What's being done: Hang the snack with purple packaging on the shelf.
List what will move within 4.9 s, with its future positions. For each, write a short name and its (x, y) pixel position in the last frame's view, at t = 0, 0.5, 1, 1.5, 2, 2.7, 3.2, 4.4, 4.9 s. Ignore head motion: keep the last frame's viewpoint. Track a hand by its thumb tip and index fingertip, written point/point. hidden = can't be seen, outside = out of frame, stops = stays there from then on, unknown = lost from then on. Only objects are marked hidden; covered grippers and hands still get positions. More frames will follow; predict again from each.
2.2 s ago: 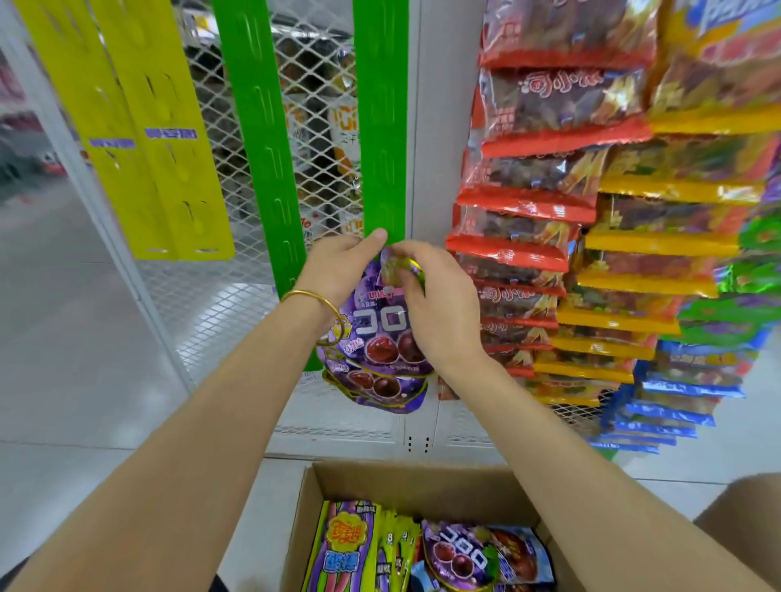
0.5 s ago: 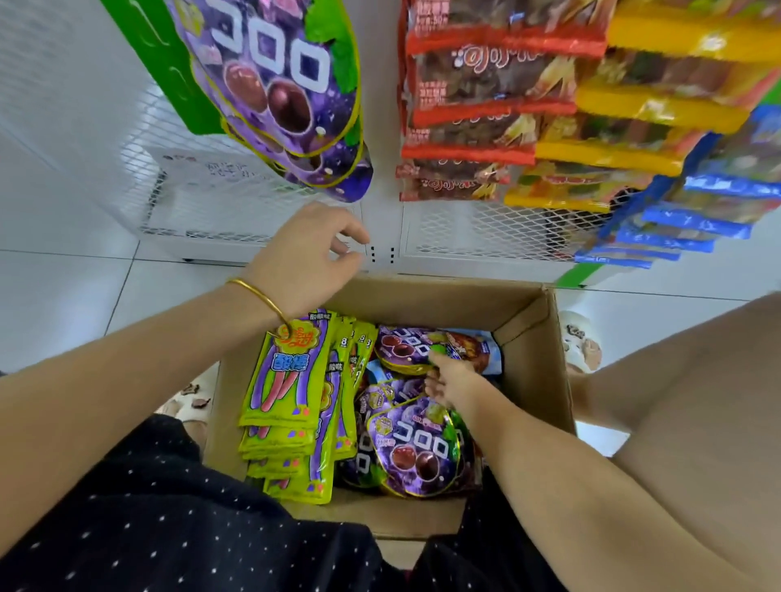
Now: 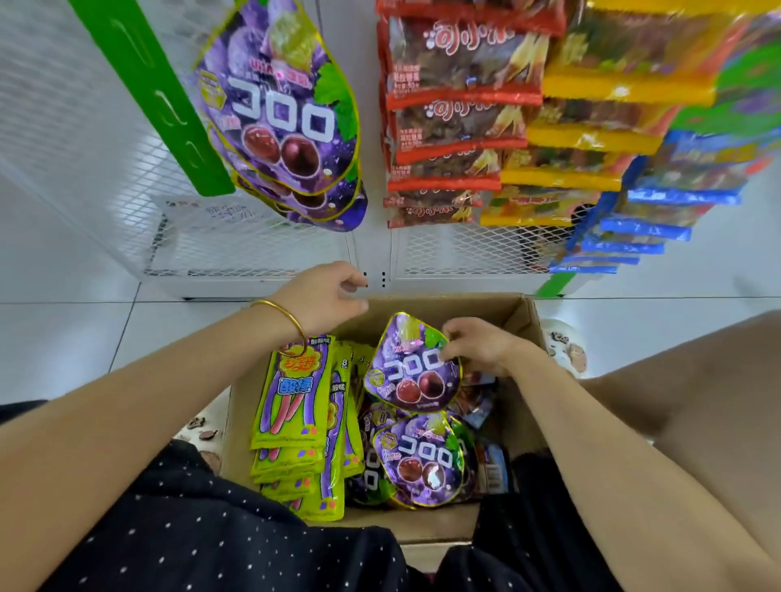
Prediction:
purple grape gummy pouch: (412, 364) (358, 260) (226, 21) outside (240, 47) (262, 100) stops
purple grape gummy pouch: (421, 458) (421, 458) hidden hidden hidden (419, 458) (426, 438) outside outside
left hand: (368, 298)/(367, 274) (348, 209)/(342, 196) outside outside outside (365, 282)/(377, 279) (375, 303)/(384, 298) outside outside
right hand: (439, 360)/(449, 346) (381, 219)/(384, 229) outside outside (319, 29)/outside (430, 418)/(430, 413) (431, 383)/(432, 385) outside outside

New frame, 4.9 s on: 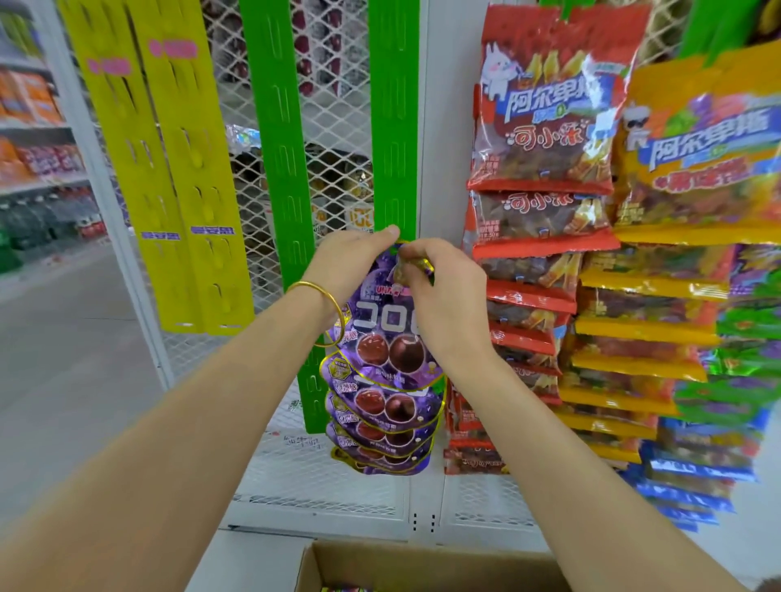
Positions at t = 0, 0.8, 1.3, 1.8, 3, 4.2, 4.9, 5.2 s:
purple grape gummy pouch: (388, 323) (385, 362) stops
purple grape gummy pouch: hidden outside outside (458, 590) (376, 272) (383, 326) stops
purple grape gummy pouch: hidden hidden outside outside outside outside outside (452, 540)
left hand: (406, 224)/(394, 251) (418, 471)/(429, 460) (439, 553)/(450, 551) (453, 555)/(450, 546) (410, 176)/(396, 199) (441, 562)/(447, 556) (447, 591)/(455, 537) (437, 512)/(425, 500)
right hand: (410, 261)/(399, 247) (487, 495)/(470, 477) outside (467, 544)/(478, 559) (421, 226)/(404, 189) outside outside (462, 521)/(472, 524)

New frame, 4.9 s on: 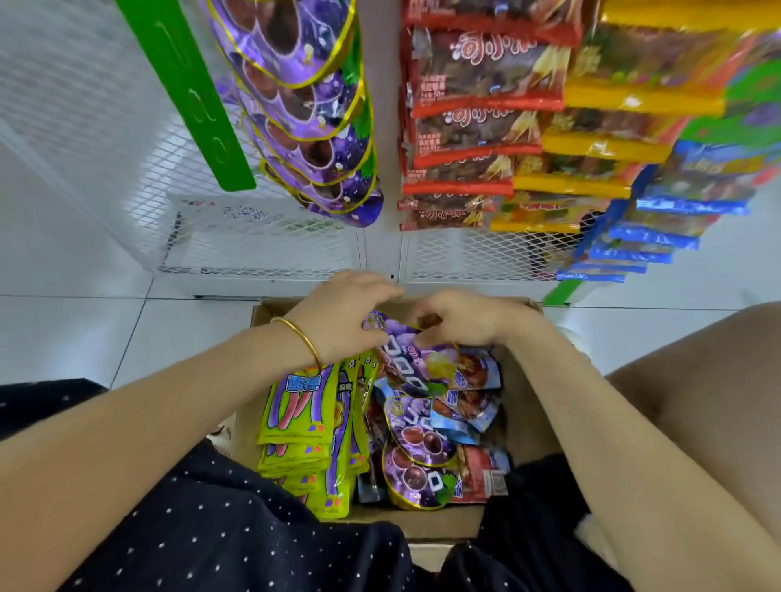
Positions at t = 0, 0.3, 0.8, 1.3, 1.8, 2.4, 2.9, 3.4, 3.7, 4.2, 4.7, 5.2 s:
purple grape gummy pouch: (412, 356) (397, 287) outside outside outside outside outside outside outside outside stops
purple grape gummy pouch: (419, 433) (419, 433) (419, 433) (419, 433) (419, 433) (419, 433) (419, 433) (419, 433) (419, 433) (419, 433) (409, 411) (413, 402)
left hand: (391, 330)/(403, 285) (379, 259)/(366, 249) outside unknown
right hand: (413, 341)/(414, 334) (407, 266)/(419, 269) outside unknown

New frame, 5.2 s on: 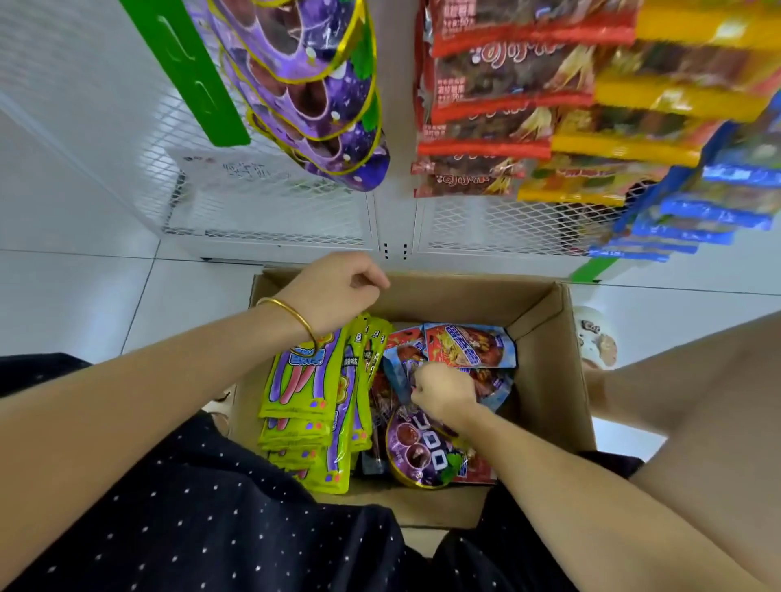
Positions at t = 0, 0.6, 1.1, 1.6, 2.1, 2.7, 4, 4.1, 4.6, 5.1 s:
purple grape gummy pouch: (417, 388) (366, 294) (358, 253) hidden hidden hidden hidden hidden hidden hidden
purple grape gummy pouch: (423, 448) (423, 448) (423, 448) hidden hidden hidden (425, 457) (424, 458) (400, 358) (400, 342)
left hand: (376, 281)/(392, 284) (349, 309)/(373, 288) (320, 260)/(347, 237) unknown
right hand: (424, 384)/(428, 394) (390, 303)/(385, 301) (383, 193)/(394, 196) unknown

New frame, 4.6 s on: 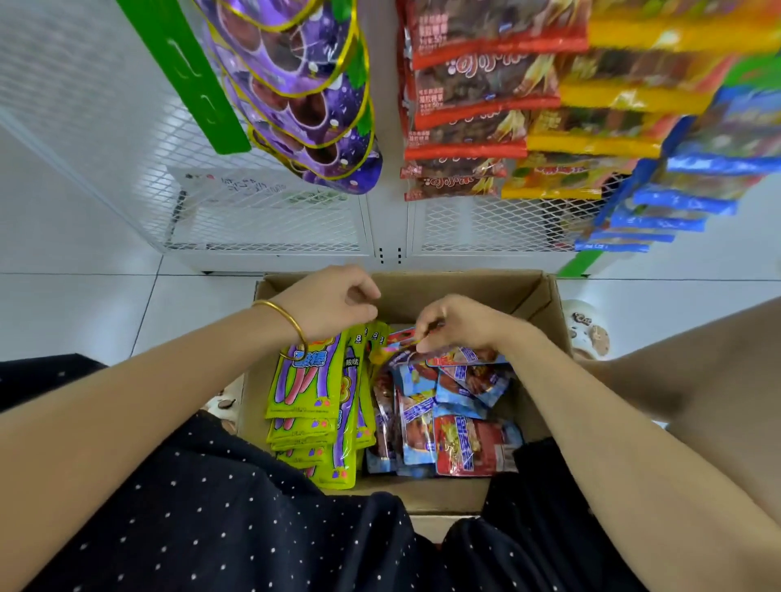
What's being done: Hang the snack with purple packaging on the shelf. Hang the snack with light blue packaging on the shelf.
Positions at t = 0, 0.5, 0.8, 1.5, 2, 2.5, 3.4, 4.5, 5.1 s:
purple grape gummy pouch: (398, 348) (398, 319) (379, 247) hidden hidden hidden hidden hidden hidden
light blue and red candy pouch: (467, 355) (467, 355) (467, 355) hidden hidden hidden hidden (462, 344) (438, 334)
left hand: (379, 304)/(383, 288) (385, 274)/(373, 256) (358, 251)/(355, 246) outside unknown
right hand: (418, 349)/(419, 345) (423, 242)/(419, 257) (408, 265)/(405, 257) outside unknown

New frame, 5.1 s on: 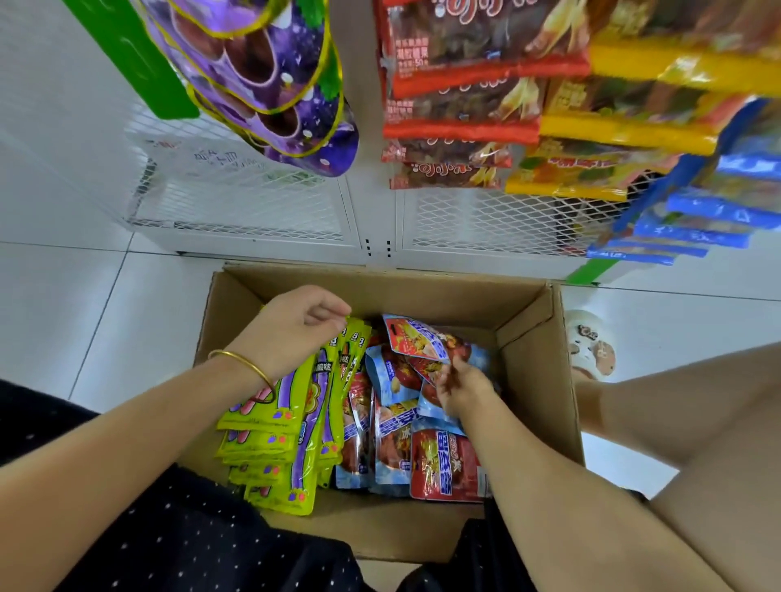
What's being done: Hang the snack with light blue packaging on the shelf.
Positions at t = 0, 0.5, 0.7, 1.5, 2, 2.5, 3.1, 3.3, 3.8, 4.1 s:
light blue and red candy pouch: (425, 341) (325, 321) (248, 326) (157, 149) (117, 169) (141, 187) (180, 153) stops
light blue and red candy pouch: (439, 376) (439, 376) (439, 376) (439, 376) (439, 376) (439, 376) (439, 376) (439, 376) (423, 365) (411, 363)
left hand: (343, 318)/(354, 308) (311, 322)/(313, 324) (259, 281)/(228, 292) outside outside outside/(40, 57) (63, 89)/(55, 66) (177, 218)/(178, 201) (269, 280)/(276, 263) (272, 283)/(278, 268)
right hand: (465, 356)/(454, 353) (375, 338)/(370, 366) (334, 288)/(342, 249) (144, 60)/(139, 45) (93, 62)/(107, 71) (134, 102)/(149, 110) (315, 225)/(314, 211) (412, 293)/(407, 289) (404, 388)/(431, 368) (381, 388)/(427, 350)

